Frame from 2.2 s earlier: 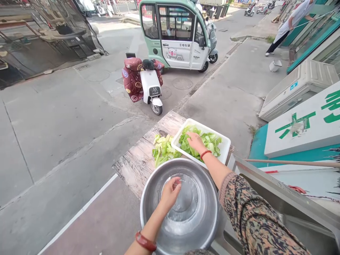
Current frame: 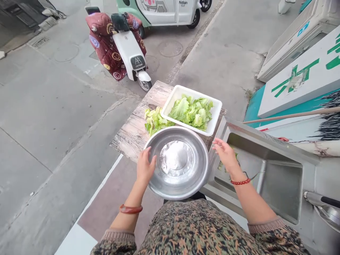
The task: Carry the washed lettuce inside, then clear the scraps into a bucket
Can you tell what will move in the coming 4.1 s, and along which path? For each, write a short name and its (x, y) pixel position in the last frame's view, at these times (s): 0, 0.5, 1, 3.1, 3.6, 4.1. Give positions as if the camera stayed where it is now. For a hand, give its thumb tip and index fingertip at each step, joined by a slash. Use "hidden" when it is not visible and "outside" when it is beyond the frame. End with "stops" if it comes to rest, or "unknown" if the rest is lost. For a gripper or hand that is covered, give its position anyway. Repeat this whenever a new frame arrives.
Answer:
white plastic tray of lettuce: (191, 110) (191, 110) (191, 110) (209, 148) outside outside
round steel basin: (176, 162) (171, 158) (207, 156) (177, 164) hidden hidden
left hand: (156, 156)/(152, 148) (159, 171)/(156, 171) (182, 187)/(177, 176) unknown
right hand: (217, 144)/(215, 139) (213, 168)/(211, 158) (249, 178)/(243, 170) (235, 189)/(235, 178) outside outside

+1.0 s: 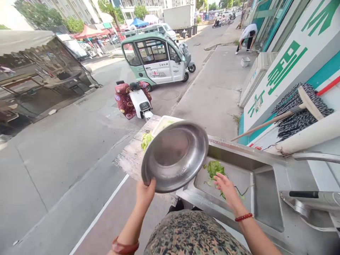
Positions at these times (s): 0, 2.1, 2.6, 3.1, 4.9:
white plastic tray of lettuce: (166, 123) (173, 148) outside hidden hidden
round steel basin: (175, 157) (153, 163) hidden hidden hidden
right hand: (216, 178)/(216, 174) (193, 178)/(196, 172) outside unknown

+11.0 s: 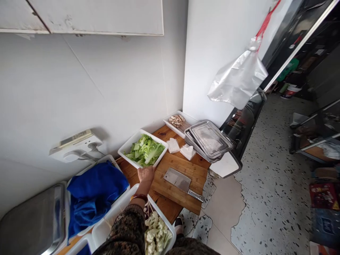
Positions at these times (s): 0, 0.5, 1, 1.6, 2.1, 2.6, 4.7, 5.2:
white plastic tray of lettuce: (143, 151) (144, 151) (145, 152) (143, 150) (153, 151) hidden hidden hidden
wooden cutting board: (181, 182) (181, 182) (180, 181) (176, 182) (191, 174) (191, 174) hidden hidden

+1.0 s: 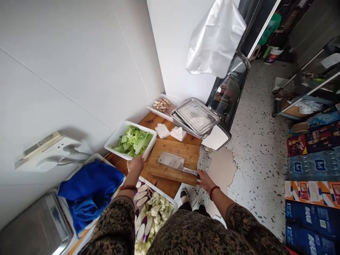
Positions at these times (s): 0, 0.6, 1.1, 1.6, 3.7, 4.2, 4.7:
white plastic tray of lettuce: (131, 142) (128, 141) (139, 139) hidden hidden hidden hidden
wooden cutting board: (173, 161) (170, 163) (183, 153) (183, 153) hidden hidden hidden
left hand: (144, 159)/(142, 159) (143, 155)/(144, 158) (173, 157)/(170, 151) (267, 188)/(259, 178) unknown
right hand: (196, 169)/(195, 170) (190, 174)/(188, 175) (216, 179)/(214, 181) (338, 216)/(318, 210) unknown

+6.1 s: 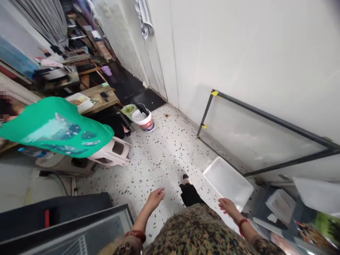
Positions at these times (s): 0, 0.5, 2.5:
white scrap bucket with red label: (144, 120) (144, 120) (171, 129)
left hand: (164, 193)/(165, 189) (153, 137)/(152, 138) (160, 118)/(162, 116)
right hand: (217, 199)/(218, 203) (185, 139)/(186, 141) (176, 120)/(183, 124)

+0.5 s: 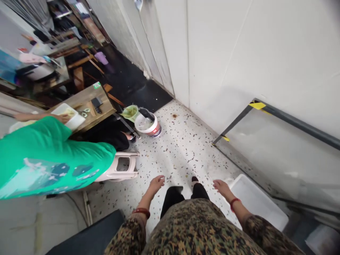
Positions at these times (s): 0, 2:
white scrap bucket with red label: (148, 125) (186, 151)
left hand: (165, 179)/(164, 177) (171, 143)/(173, 137)
right hand: (212, 180)/(212, 183) (198, 156)/(209, 160)

